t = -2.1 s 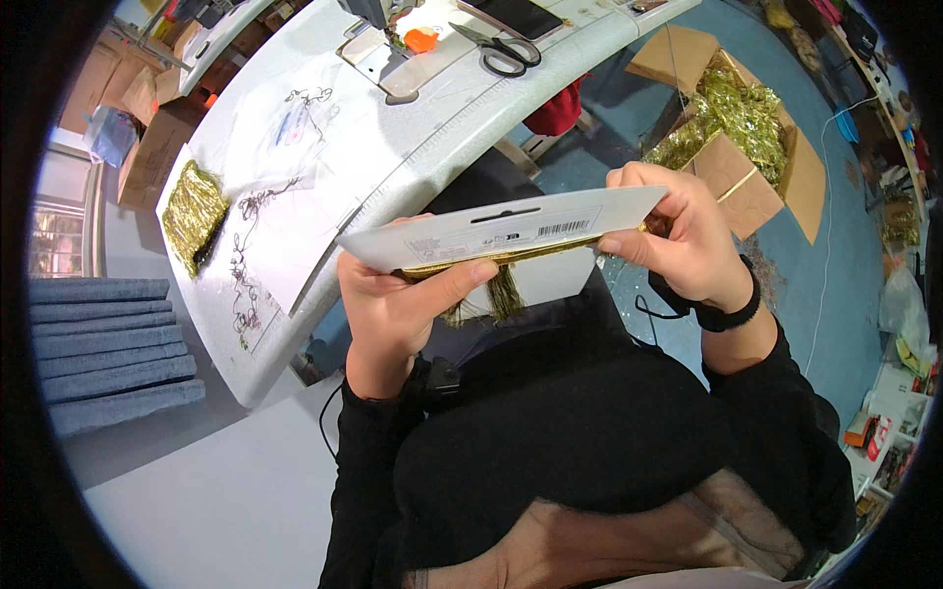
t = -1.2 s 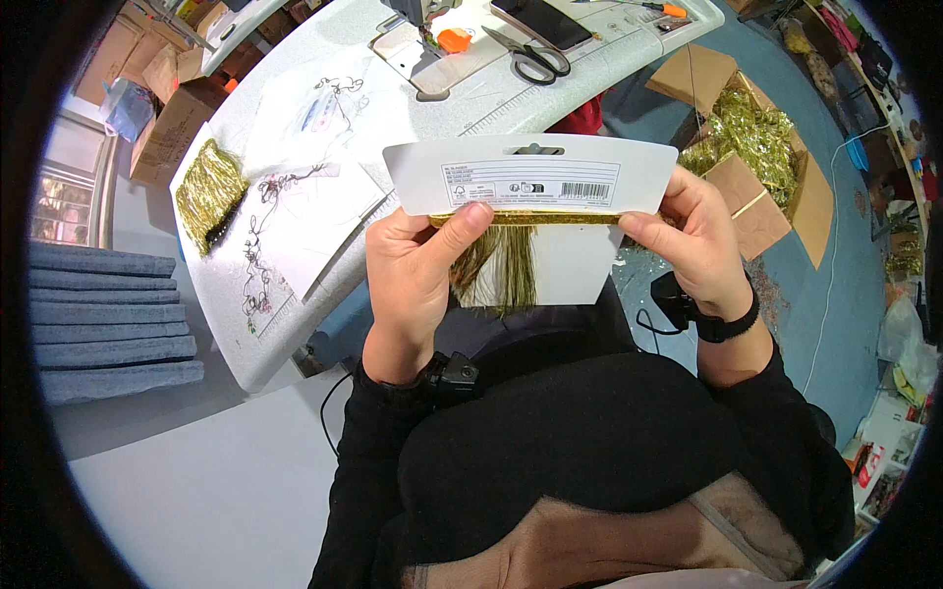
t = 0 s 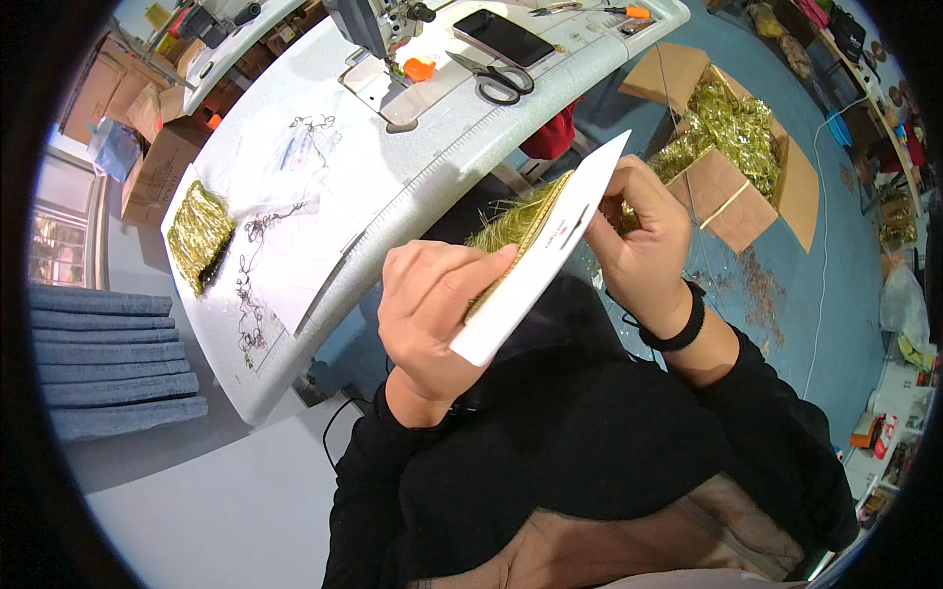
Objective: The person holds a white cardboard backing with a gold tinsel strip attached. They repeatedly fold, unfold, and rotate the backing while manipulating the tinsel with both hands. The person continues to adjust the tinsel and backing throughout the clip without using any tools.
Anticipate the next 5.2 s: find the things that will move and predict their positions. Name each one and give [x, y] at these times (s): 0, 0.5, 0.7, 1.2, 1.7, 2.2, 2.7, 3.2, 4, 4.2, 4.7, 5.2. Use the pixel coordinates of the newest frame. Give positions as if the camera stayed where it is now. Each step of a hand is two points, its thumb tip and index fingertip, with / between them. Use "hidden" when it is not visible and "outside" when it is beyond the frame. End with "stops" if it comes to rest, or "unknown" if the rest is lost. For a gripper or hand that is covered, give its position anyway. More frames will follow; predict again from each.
white cardboard backing card: [545, 247] [579, 241] [577, 228] [539, 208] [557, 177] [559, 182] [553, 167] [567, 223] [503, 234] [492, 273] [502, 355] [501, 342]
gold tinsel fringe garland: [523, 224] [517, 207] [515, 197] [531, 223] [557, 234] [555, 237] [562, 229] [549, 304] [507, 308] [508, 317] [530, 278] [523, 256]
left hand: [513, 273]/[503, 251] [530, 281]/[534, 240] [533, 268]/[536, 227] [536, 239]/[520, 212] [514, 240]/[527, 194] [523, 246]/[539, 189] [539, 274]/[544, 184] [487, 204]/[493, 174] [454, 274]/[447, 212] [490, 316]/[484, 266] [433, 412]/[487, 327] [430, 406]/[481, 305]
right hand: [568, 200]/[584, 198] [570, 211]/[571, 182] [565, 222]/[568, 186] [564, 230]/[556, 220] [524, 252]/[542, 218] [513, 255]/[550, 218] [540, 245]/[559, 210] [602, 322]/[576, 245] [600, 308]/[601, 276] [596, 311]/[609, 296] [604, 305]/[621, 294] [594, 279]/[611, 263]

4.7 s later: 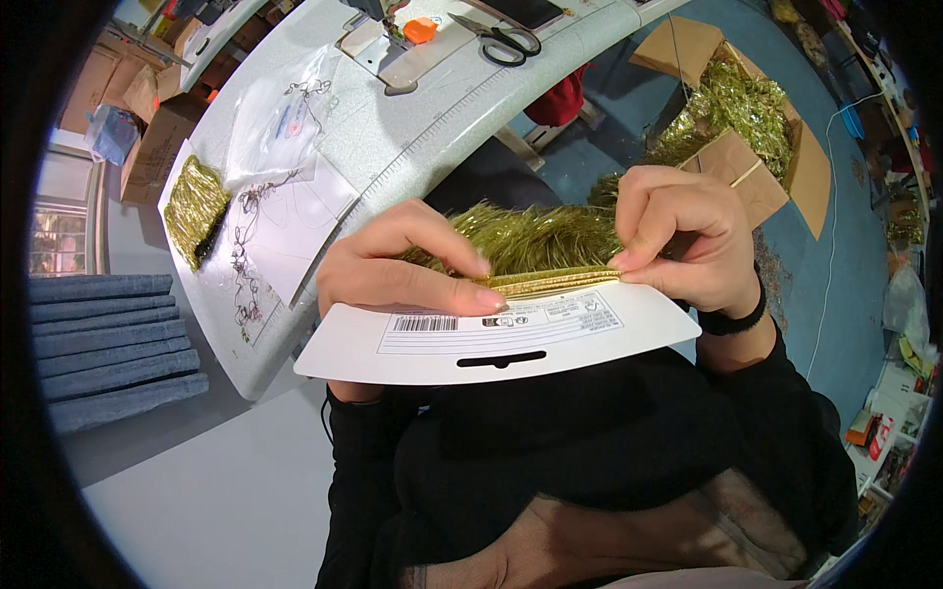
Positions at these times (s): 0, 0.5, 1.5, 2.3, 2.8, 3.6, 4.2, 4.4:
white cardboard backing card: [501, 330] [500, 316] [510, 285] [675, 329] [661, 374] [610, 262] [508, 221] [510, 189]
gold tinsel fringe garland: [533, 246] [526, 221] [525, 207] [602, 223] [573, 361] [553, 294] [499, 267] [503, 245]
left hand: [423, 394]/[485, 299] [419, 387]/[479, 275] [494, 286]/[475, 249] [591, 405]/[618, 290] [645, 318]/[614, 204] [557, 230]/[534, 160] [413, 167]/[430, 130] [405, 155]/[412, 120]
right hand: [613, 278]/[632, 268] [603, 249]/[622, 233] [593, 227]/[607, 201] [676, 175]/[666, 157] [625, 248]/[629, 222] [580, 208]/[593, 193] [585, 206]/[608, 202] [573, 223]/[586, 202]

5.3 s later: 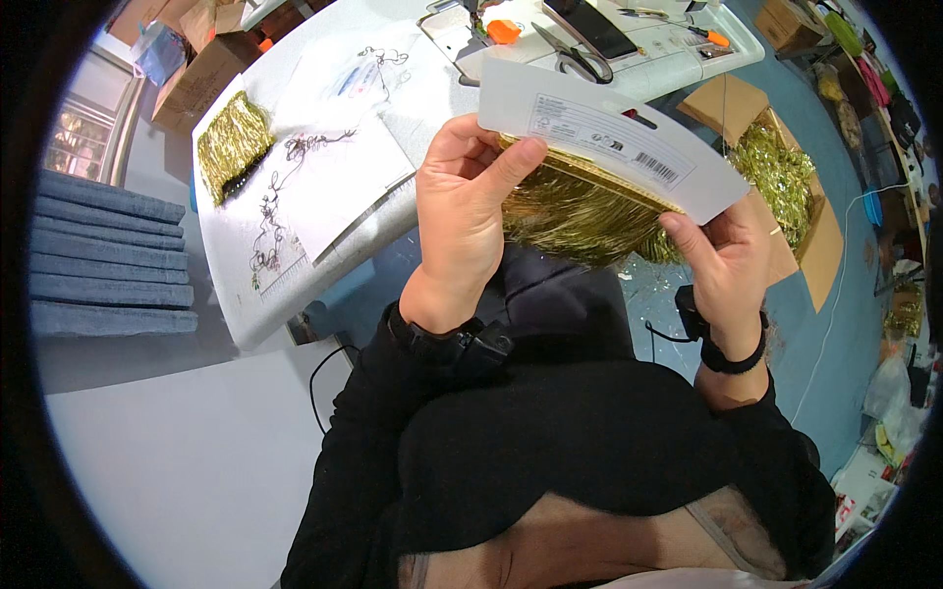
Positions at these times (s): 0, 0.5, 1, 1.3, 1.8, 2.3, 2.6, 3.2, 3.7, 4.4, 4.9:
white cardboard backing card: [607, 143] [622, 176] [615, 286] [603, 296] [598, 261] [581, 256] [561, 237] [574, 256] [591, 228] [585, 208] [549, 210]
gold tinsel fringe garland: [582, 206] [603, 224] [621, 221] [625, 227] [623, 225] [599, 262] [573, 279] [591, 246] [578, 261] [555, 256] [545, 247]
left hand: [536, 145]/[515, 115] [557, 215]/[536, 149] [564, 283]/[569, 231] [585, 297]/[583, 245] [545, 271]/[528, 230] [512, 276]/[480, 247] [494, 266]/[444, 171] [550, 285]/[552, 226] [528, 267]/[513, 227] [503, 227]/[494, 197] [525, 262]/[516, 186]
right hand: [663, 220]/[674, 170] [684, 231]/[697, 212] [692, 260]/[707, 240] [678, 278]/[693, 251] [679, 262]/[692, 241] [665, 283]/[686, 269] [654, 271]/[672, 256] [646, 273]/[664, 252] [662, 259]/[683, 246] [653, 258]/[679, 252] [634, 266]/[656, 256]

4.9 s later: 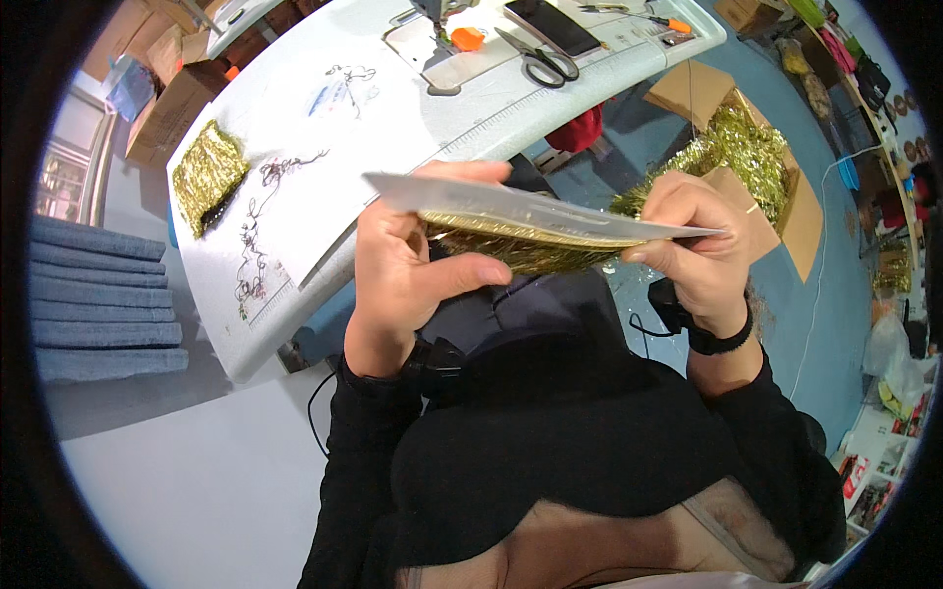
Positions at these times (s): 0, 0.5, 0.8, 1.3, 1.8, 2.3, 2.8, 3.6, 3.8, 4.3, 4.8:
white cardboard backing card: [530, 209] [525, 227] [544, 239] [566, 265] [565, 234] [561, 205] [570, 192] [589, 167] [589, 164] [619, 134] [624, 125]
gold tinsel fringe garland: [530, 246] [539, 256] [554, 212] [558, 197] [554, 179] [559, 175] [557, 175] [570, 172] [569, 169] [606, 205] [615, 200]
left hand: [513, 262]/[496, 188] [522, 248]/[509, 218] [530, 248]/[519, 217] [536, 244]/[535, 222] [535, 225]/[537, 203] [546, 217]/[538, 190] [552, 196]/[549, 182] [553, 197]/[550, 176] [550, 197]/[550, 172] [569, 218]/[577, 160] [582, 208]/[589, 149]
right hand: [620, 255]/[641, 243] [603, 238]/[634, 231] [607, 205]/[639, 208] [615, 195]/[639, 199] [604, 183]/[623, 186] [586, 205]/[599, 193] [586, 205]/[595, 188] [583, 204]/[586, 194] [574, 212]/[578, 204] [577, 223]/[600, 201] [591, 205]/[616, 186]

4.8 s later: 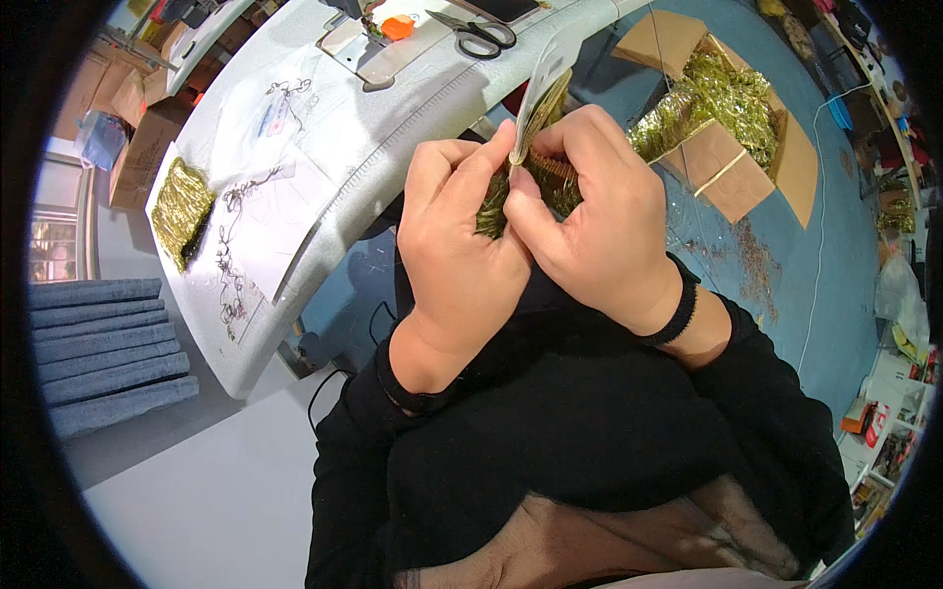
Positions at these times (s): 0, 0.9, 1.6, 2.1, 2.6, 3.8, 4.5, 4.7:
white cardboard backing card: [542, 85] [493, 161] [481, 176] [462, 207] [490, 330] [493, 323] [497, 307] [481, 238]
gold tinsel fringe garland: [545, 169] [499, 261] [499, 260] [488, 255] [503, 220] [500, 218] [504, 206] [482, 177]
left hand: [513, 183]/[505, 119] [420, 209]/[388, 122] [463, 240]/[452, 176] [473, 244]/[459, 197] [439, 415]/[468, 258] [468, 334]/[470, 238] [478, 307]/[458, 249] [460, 237]/[441, 207]
right hand: [517, 179]/[541, 154] [598, 215]/[588, 165] [599, 202]/[571, 149] [568, 234]/[563, 211] [588, 284]/[576, 246] [588, 286]/[592, 229] [574, 222]/[607, 194] [541, 166]/[574, 165]

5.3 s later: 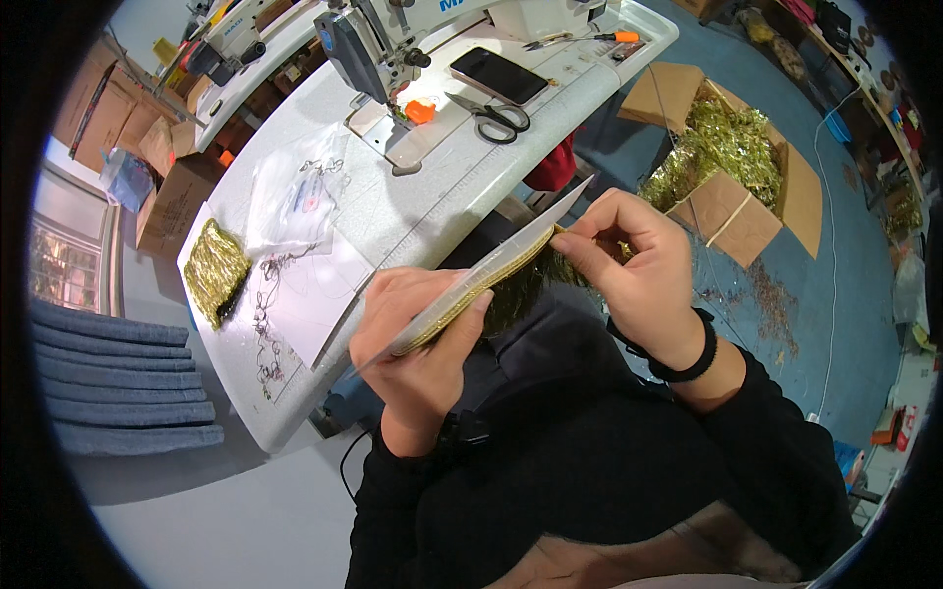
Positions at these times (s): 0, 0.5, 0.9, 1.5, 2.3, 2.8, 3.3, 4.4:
white cardboard backing card: [479, 277] [504, 270] [502, 259] [453, 280] [440, 254] [496, 252] [518, 232] [560, 192]
gold tinsel fringe garland: [516, 283] [499, 252] [498, 244] [478, 275] [491, 270] [493, 257] [506, 242] [547, 278]
left hand: [477, 293]/[460, 276] [488, 280]/[476, 266] [489, 268]/[478, 260] [471, 278]/[455, 271] [466, 265]/[440, 249] [499, 266]/[483, 249] [499, 270]/[499, 232] [520, 261]/[439, 195]
right hand: [557, 243]/[578, 247] [545, 227]/[563, 231] [532, 243]/[541, 241] [513, 271]/[520, 253] [515, 295]/[509, 260] [529, 274]/[526, 258] [520, 290]/[526, 268] [620, 231]/[598, 215]

